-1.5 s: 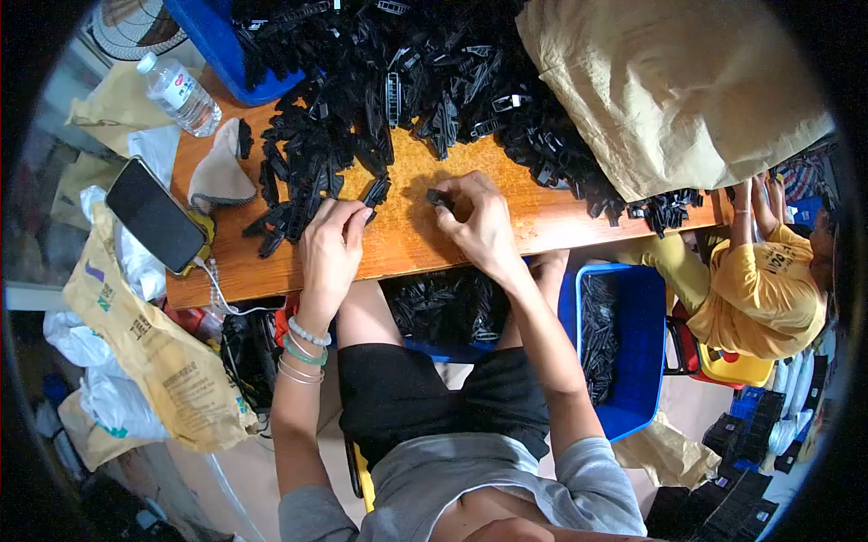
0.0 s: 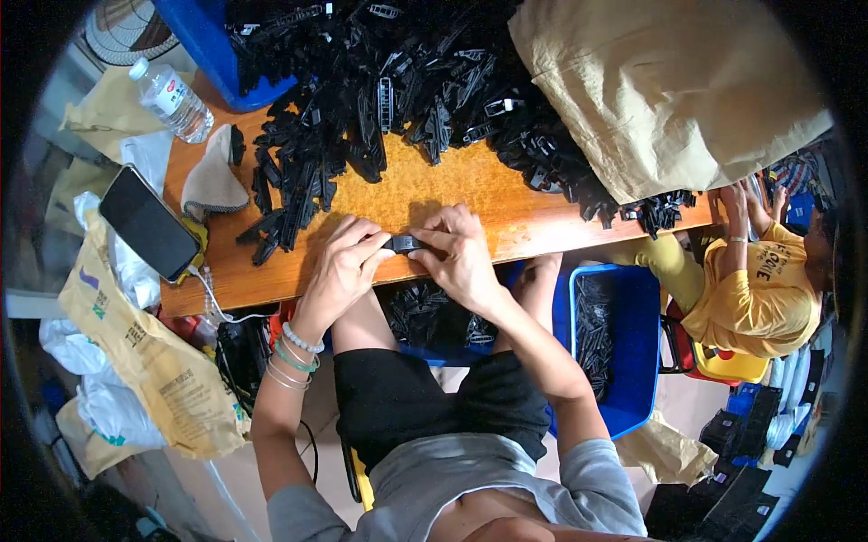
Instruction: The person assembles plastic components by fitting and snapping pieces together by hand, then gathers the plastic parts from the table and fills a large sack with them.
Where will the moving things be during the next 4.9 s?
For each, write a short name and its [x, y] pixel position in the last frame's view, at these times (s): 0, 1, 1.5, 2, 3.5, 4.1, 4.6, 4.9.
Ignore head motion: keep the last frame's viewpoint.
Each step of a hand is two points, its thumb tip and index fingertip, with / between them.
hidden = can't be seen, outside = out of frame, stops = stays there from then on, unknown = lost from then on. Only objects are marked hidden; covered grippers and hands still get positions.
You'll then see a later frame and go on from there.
beige cloth: [213, 180] [213, 180] [213, 180] [213, 180] [362, 161] [451, 160] [466, 152] [484, 151]
long black plastic piece: hidden [370, 219] [407, 250] [399, 229] hidden hidden hidden hidden
left hand: [387, 252]/[385, 237] [358, 233]/[354, 213] [385, 262]/[379, 248] [387, 233]/[385, 209] [370, 221]/[349, 206] [516, 197]/[514, 174] [508, 187]/[504, 171] [464, 143]/[472, 124]
right hand: [417, 256]/[412, 234] [500, 117]/[490, 105] [431, 239]/[436, 216] [446, 247]/[455, 230] [505, 162]/[506, 159] [530, 181]/[533, 180] [527, 178]/[526, 178] [520, 183]/[517, 182]

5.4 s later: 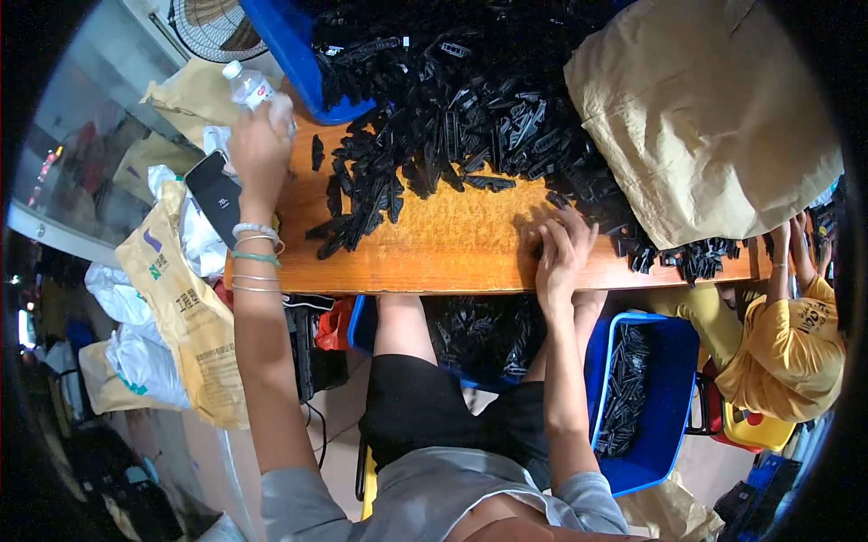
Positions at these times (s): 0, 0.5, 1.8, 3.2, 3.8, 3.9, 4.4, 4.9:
beige cloth: [281, 115] [263, 170] [295, 169] stops
small black plastic clip: hidden [540, 257] [512, 261] hidden hidden hidden hidden hidden
long black plastic piece: [490, 182] [490, 182] [490, 182] [495, 262] [491, 265] [490, 264] hidden hidden
small black plastic clip: hidden hidden hidden [563, 229] [513, 272] [513, 274] hidden hidden
left hand: [275, 107]/[270, 105] [319, 145]/[302, 146] [469, 264]/[467, 249] [475, 265]/[478, 249] [476, 269]/[480, 253] [475, 269]/[479, 252] [479, 266]/[486, 243] [465, 238]/[472, 220]
right hand: [543, 225]/[544, 221] [547, 256]/[550, 254] [513, 277]/[512, 253] [565, 260]/[565, 234] [517, 282]/[521, 266] [520, 283]/[522, 267] [509, 309]/[509, 285] [538, 236]/[540, 220]

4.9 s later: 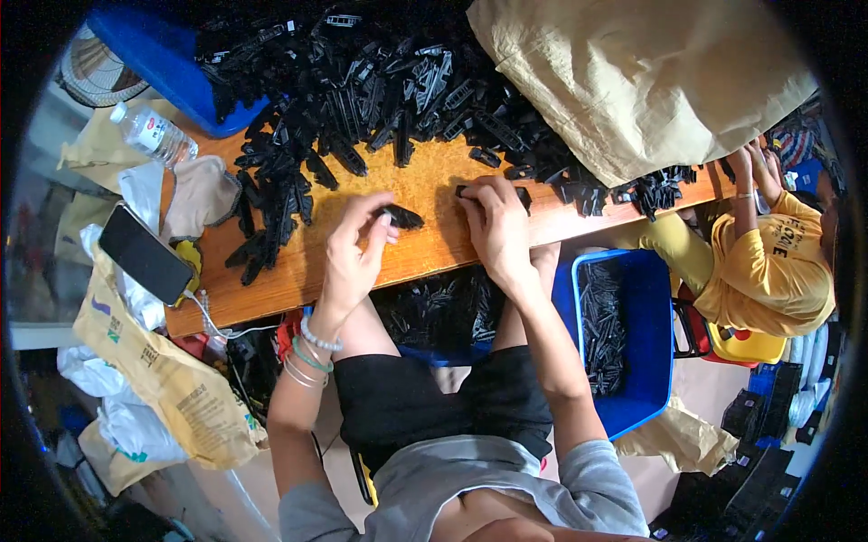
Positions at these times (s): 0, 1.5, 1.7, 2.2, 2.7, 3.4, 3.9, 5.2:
long black plastic piece: hidden [401, 154] [399, 202] [444, 227] [446, 230] hidden hidden hidden
small black plastic clip: [523, 199] [520, 201] [526, 206] [467, 227] [458, 233] hidden hidden hidden
long black plastic piece: hidden hidden hidden hidden hidden [478, 153] [432, 231] hidden
small black plastic clip: hidden [501, 182] [501, 182] [501, 182] [501, 182] [501, 182] [462, 224] hidden
left hand: [387, 222]/[389, 201] [411, 167]/[403, 157] [393, 223]/[388, 220] [432, 232]/[432, 210] [442, 244]/[438, 217] [461, 164]/[462, 157] [413, 238]/[410, 221] [400, 206]/[401, 194]
right hand: [468, 200]/[467, 183] [512, 210]/[529, 193] [527, 213]/[531, 189] [465, 238]/[470, 216] [459, 248]/[464, 227] [515, 205]/[517, 186] [464, 241]/[465, 216] [487, 168]/[490, 154]

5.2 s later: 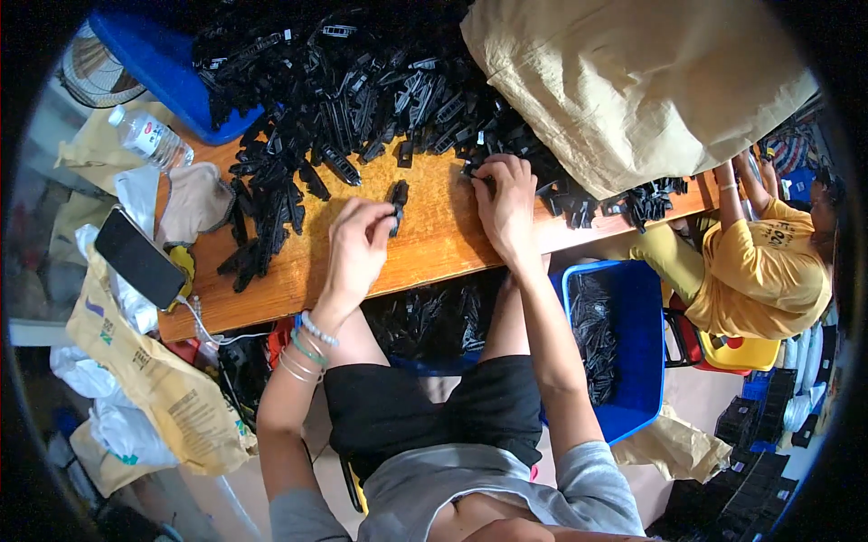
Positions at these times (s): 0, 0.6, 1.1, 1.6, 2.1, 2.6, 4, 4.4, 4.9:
long black plastic piece: [397, 206] [390, 232] [429, 248] hidden hidden hidden hidden hidden hidden
small black plastic clip: [473, 171] [460, 228] [449, 255] hidden hidden hidden hidden hidden hidden
long black plastic piece: [340, 165] [340, 165] [340, 165] [355, 197] [373, 234] [385, 242] hidden hidden hidden
small black plastic clip: [404, 153] [404, 153] [404, 153] [404, 153] [398, 168] [411, 237] hidden hidden hidden
long black plastic piece: hidden hidden hidden hidden hidden hidden [378, 215] [391, 245] [411, 253]
small black plastic clip: hidden hidden hidden hidden hidden hidden [488, 191] [458, 231] [441, 248]
left hand: [390, 217]/[391, 206] [370, 235]/[376, 213] [412, 251]/[414, 231] [352, 198]/[362, 177] [359, 237]/[356, 217] [372, 253]/[373, 236] [374, 224]/[368, 208] [400, 272]/[393, 255] [393, 258]/[394, 243]
right hand: [477, 180]/[481, 166] [469, 230]/[463, 212] [449, 268]/[456, 247] [443, 272]/[442, 255] [402, 178]/[409, 168] [424, 245]/[419, 228] [494, 205]/[497, 189] [462, 244]/[465, 221] [448, 259]/[448, 235]

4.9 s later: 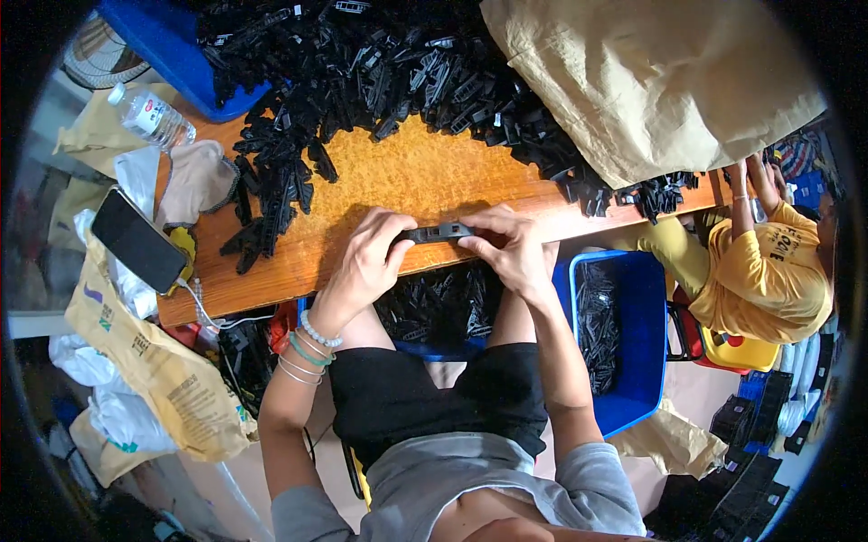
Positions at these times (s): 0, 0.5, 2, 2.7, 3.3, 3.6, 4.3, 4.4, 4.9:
long black plastic piece: [426, 234] [439, 256] hidden hidden hidden hidden hidden hidden hidden
long black plastic piece: hidden hidden hidden hidden [333, 197] [370, 219] [393, 235] [404, 240] hidden
small black plastic clip: hidden hidden [469, 194] [475, 193] [491, 199] [473, 204] [406, 235] [413, 240] hidden
long black plastic piece: hidden hidden hidden hidden [359, 177] [359, 177] [359, 177] [359, 177] [376, 211]
left hand: [407, 239]/[409, 224] [420, 236]/[412, 214] [414, 239]/[411, 224] [291, 202]/[279, 198] [326, 219]/[331, 200] [365, 229]/[365, 216] [381, 243]/[379, 229] [384, 241]/[377, 230] [403, 234]/[384, 221]
right hand: [463, 242]/[464, 218] [451, 264]/[447, 239] [467, 254]/[470, 237] [477, 206]/[488, 183] [497, 201]/[484, 185] [479, 211]/[471, 191] [410, 251]/[411, 224] [418, 262]/[420, 233] [445, 186]/[465, 174]

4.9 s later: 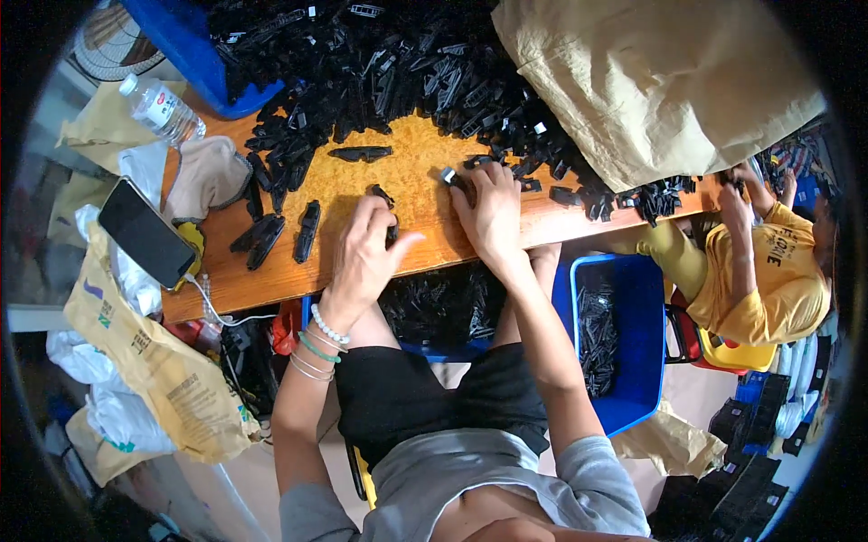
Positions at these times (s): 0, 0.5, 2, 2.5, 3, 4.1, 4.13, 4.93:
long black plastic piece: [385, 210] [403, 237] hidden hidden hidden hidden hidden hidden
small black plastic clip: [453, 179] [430, 229] hidden hidden hidden hidden hidden hidden
long black plastic piece: [361, 153] [361, 153] [409, 235] hidden hidden hidden hidden hidden
small black plastic clip: hidden [474, 164] [436, 233] hidden hidden hidden hidden hidden
long black plastic piece: [306, 230] [306, 230] [306, 230] [306, 230] [417, 233] hidden hidden hidden
long black plastic piece: [266, 243] [266, 243] [266, 243] [266, 243] [266, 243] [265, 255] [285, 246] [423, 241]
small black plastic clip: hidden [560, 195] [560, 195] [560, 195] [560, 195] [558, 194] [565, 197] [502, 193]
left hand: [411, 233]/[392, 220] [396, 248]/[398, 228] [398, 240]/[397, 226] [289, 241]/[299, 212] [409, 238]/[398, 221] [283, 255]/[271, 244] [291, 255]/[280, 245] [414, 246]/[405, 229]
right hand: [451, 188]/[469, 176] [442, 237]/[436, 220] [440, 244]/[437, 224] [509, 219]/[498, 202] [472, 217]/[472, 195] [553, 216]/[557, 200] [570, 207]/[575, 191] [501, 203]/[510, 181]

